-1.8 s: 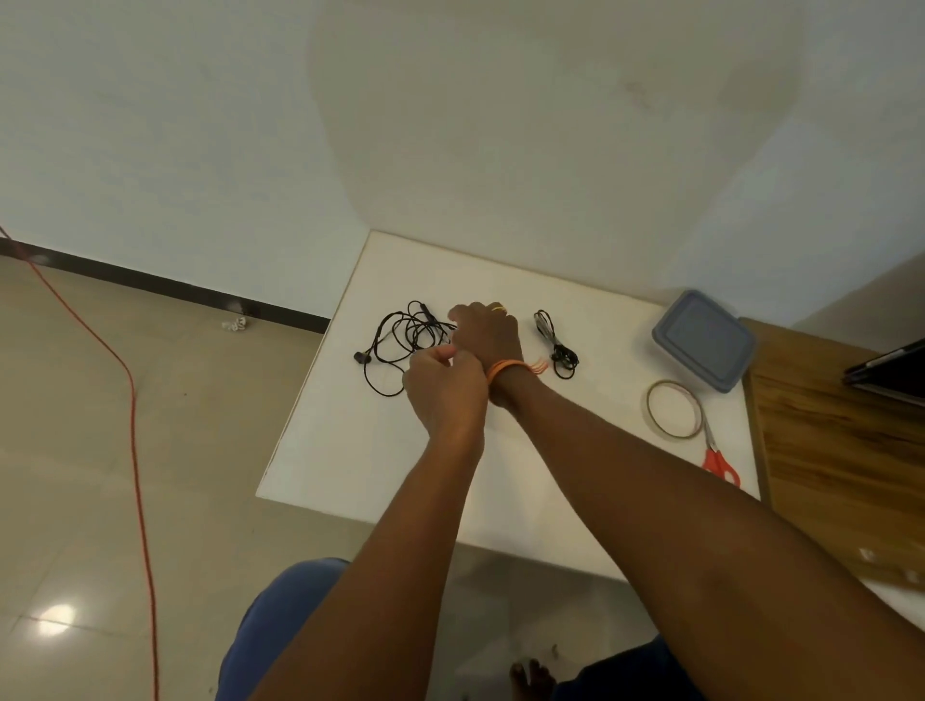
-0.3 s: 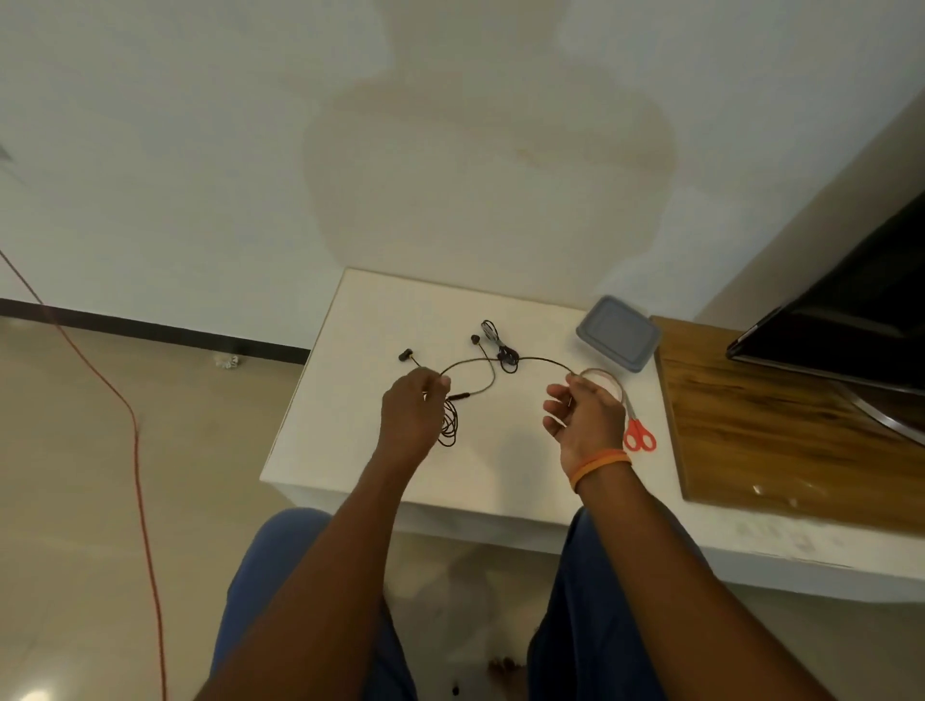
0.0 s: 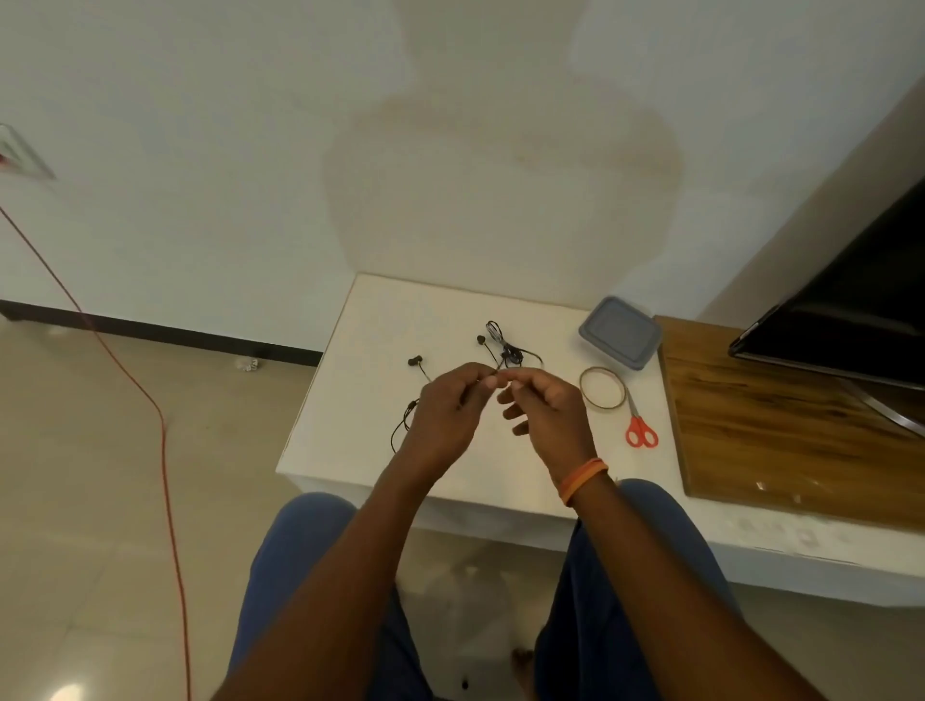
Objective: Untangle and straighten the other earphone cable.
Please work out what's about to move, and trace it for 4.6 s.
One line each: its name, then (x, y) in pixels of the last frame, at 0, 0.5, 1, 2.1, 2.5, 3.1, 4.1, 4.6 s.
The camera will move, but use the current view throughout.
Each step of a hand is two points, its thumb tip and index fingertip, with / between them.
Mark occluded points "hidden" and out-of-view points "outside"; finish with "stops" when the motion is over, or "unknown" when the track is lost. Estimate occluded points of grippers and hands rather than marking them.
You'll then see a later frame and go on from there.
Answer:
loose black earphones: (484, 376) (490, 384) (467, 389) (467, 382) (452, 377) (437, 372) (477, 353) (463, 373)
left hand: (488, 378)/(502, 386) (478, 397)/(481, 408) (463, 388)/(467, 361) (459, 370)/(469, 345) (427, 359)/(440, 358) (407, 362)/(416, 369) (423, 330)/(433, 334) (423, 337)/(444, 324)
right hand: (522, 382)/(502, 375) (554, 350)/(543, 351) (537, 345)/(563, 314) (481, 362)/(479, 364) (515, 313)/(506, 336) (550, 298)/(530, 313) (535, 325)/(523, 337) (531, 346)/(528, 359)

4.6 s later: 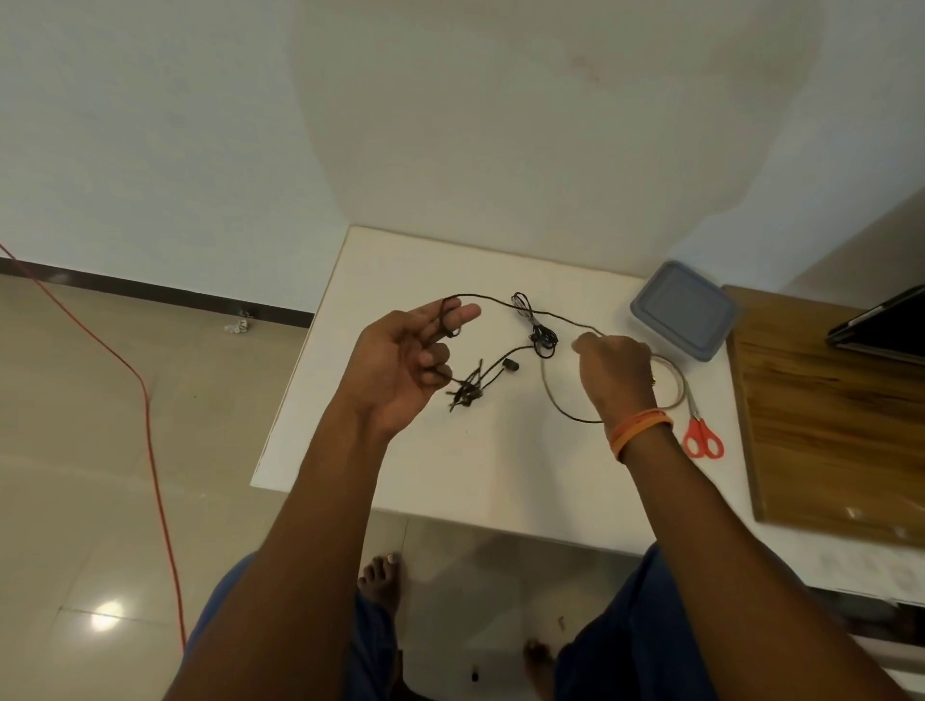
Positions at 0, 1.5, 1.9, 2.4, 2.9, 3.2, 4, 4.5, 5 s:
loose black earphones: (484, 373) (493, 380) (486, 392) (489, 372) (466, 379) (471, 364) (454, 392) (478, 406) (482, 369)
left hand: (432, 327)/(460, 307) (484, 365)/(490, 338) (459, 348)/(453, 332) (483, 358)/(486, 349) (425, 305)/(441, 301) (450, 309)/(469, 312) (437, 327)/(456, 334) (458, 334)/(478, 345) (382, 335)/(395, 341)
right hand: (576, 337)/(570, 352) (546, 317)/(533, 322) (550, 318)/(558, 336) (563, 306)/(556, 316) (526, 353)/(558, 328) (498, 373)/(493, 345) (566, 378)/(547, 373) (500, 395)/(479, 390) (602, 332)/(582, 331)

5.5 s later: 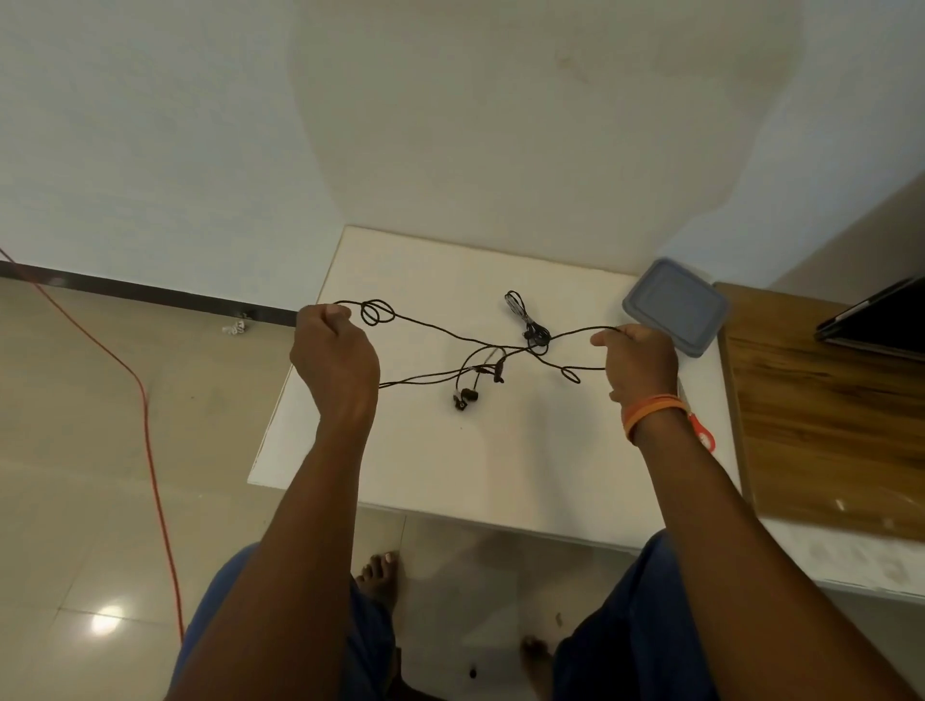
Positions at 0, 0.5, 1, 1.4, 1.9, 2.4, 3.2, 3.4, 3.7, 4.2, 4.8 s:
loose black earphones: (491, 358) (472, 404) (469, 381) (489, 389) (518, 360) (541, 378) (498, 378) (477, 378) (466, 376) (483, 374) (458, 373)
left hand: (325, 317)/(344, 310) (396, 330)/(402, 324) (406, 293)/(416, 280) (448, 308)/(443, 293) (522, 422)/(529, 420) (490, 437)/(487, 445) (473, 314)/(498, 329) (442, 304)/(469, 312) (433, 316)/(454, 311) (486, 316)/(498, 318) (446, 312)/(466, 314)
right hand: (607, 340)/(588, 341) (551, 379)/(548, 388) (482, 368)/(494, 388) (536, 305)/(529, 346) (591, 285)/(573, 287) (628, 278)/(614, 277) (490, 344)/(471, 380) (472, 381)/(461, 416) (473, 408)/(462, 417) (500, 323)/(474, 333) (468, 402)/(445, 389)

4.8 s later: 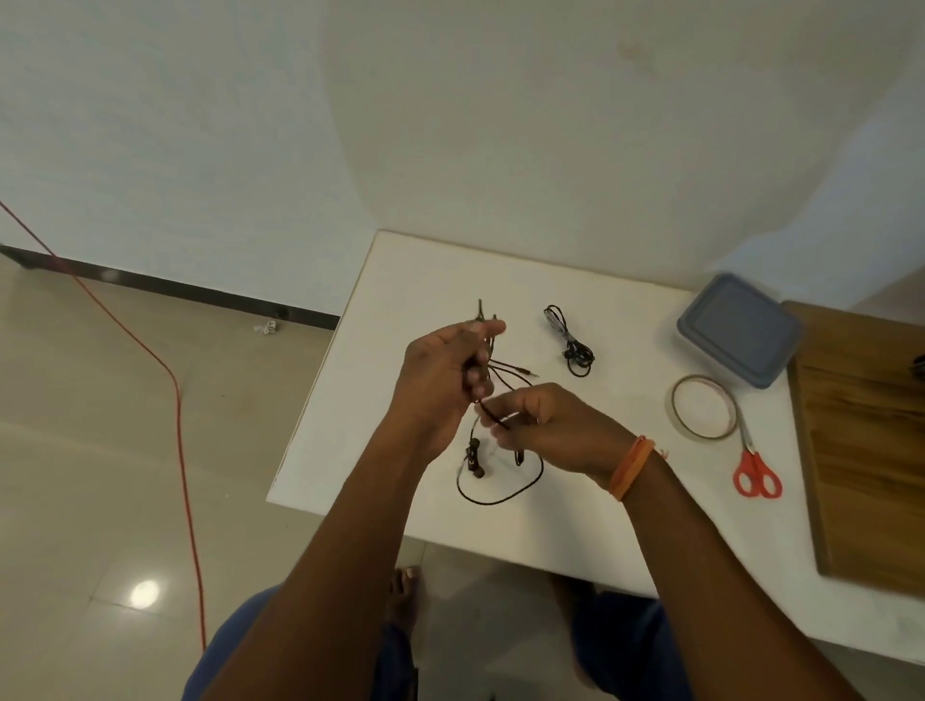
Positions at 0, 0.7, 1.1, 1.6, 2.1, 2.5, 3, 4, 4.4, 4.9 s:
loose black earphones: (491, 399) (554, 360) (542, 405) (495, 405) (503, 396) (500, 402) (500, 406) (492, 392) (490, 390) (500, 393)
left hand: (481, 333)/(502, 335) (483, 372)/(498, 389) (479, 403)/(490, 394) (518, 361)/(522, 365) (498, 333)/(502, 341) (495, 337)/(508, 304) (497, 326)/(510, 346) (467, 316)/(471, 326) (463, 328)/(483, 318) (464, 310)/(484, 304)
right hand: (500, 431)/(476, 415) (641, 309)/(628, 319) (595, 319)/(572, 316) (513, 372)/(513, 393) (525, 359)/(516, 353) (532, 354)/(518, 335) (557, 345)/(544, 330) (550, 352)/(523, 338) (531, 350)/(521, 343) (511, 359)/(503, 348)

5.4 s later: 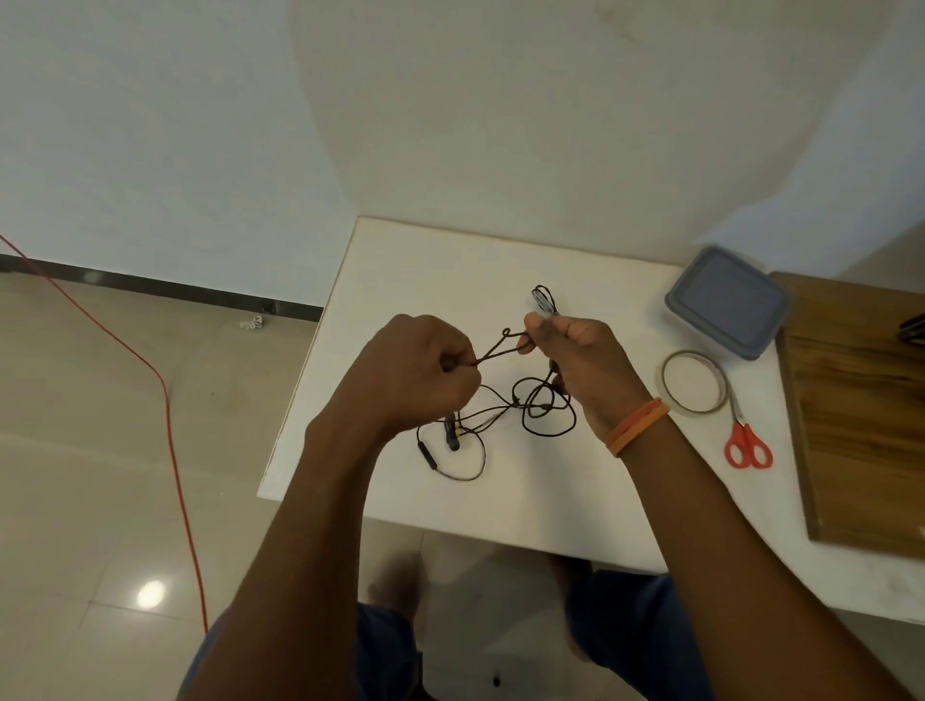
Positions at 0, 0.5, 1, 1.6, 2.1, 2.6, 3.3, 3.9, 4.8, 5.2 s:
loose black earphones: (515, 399) (508, 401) (514, 405) (521, 391) (503, 383) (491, 382) (552, 347) (559, 338) (568, 407) (540, 414)
left hand: (460, 370)/(465, 386) (381, 324)/(361, 257) (403, 281)/(429, 280) (442, 342)/(460, 288) (503, 325)/(498, 332) (436, 322)/(450, 316) (534, 376)/(553, 369) (503, 343)/(498, 360) (530, 381)/(541, 393) (538, 377)/(548, 393)
right hand: (531, 314)/(517, 347) (529, 320)/(527, 338) (596, 302)/(581, 324) (579, 300)/(565, 309) (526, 335)/(509, 331) (520, 353)/(506, 372) (606, 287)/(568, 269) (685, 316)/(667, 311) (608, 410)/(605, 421) (536, 378)/(526, 366)

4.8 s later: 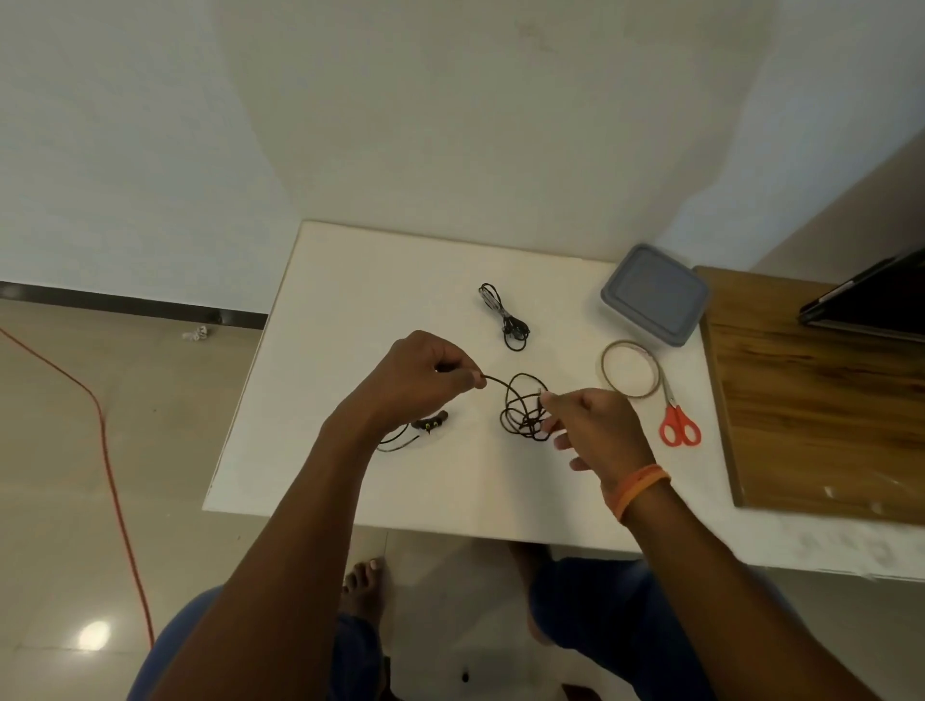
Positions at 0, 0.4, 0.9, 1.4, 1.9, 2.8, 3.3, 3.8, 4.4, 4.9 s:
loose black earphones: (513, 397) (485, 405) (476, 333) (490, 353) (471, 324) (487, 334) (482, 335) (498, 365) (496, 349) (509, 349)
left hand: (475, 374)/(486, 385) (482, 370)/(492, 385) (383, 328)/(399, 332) (482, 357)/(485, 340) (392, 305)/(405, 313) (449, 329)/(460, 337) (437, 337)/(450, 332) (501, 359)/(510, 356) (482, 342)/(485, 355) (481, 344)/(495, 356)
right hand: (550, 399)/(549, 410) (480, 371)/(471, 360) (555, 350)/(546, 361) (508, 356)/(497, 362) (535, 347)/(527, 355) (520, 348)/(520, 358) (537, 354)/(522, 343) (517, 360)/(506, 355) (516, 355)/(509, 353) (525, 341)/(523, 351)

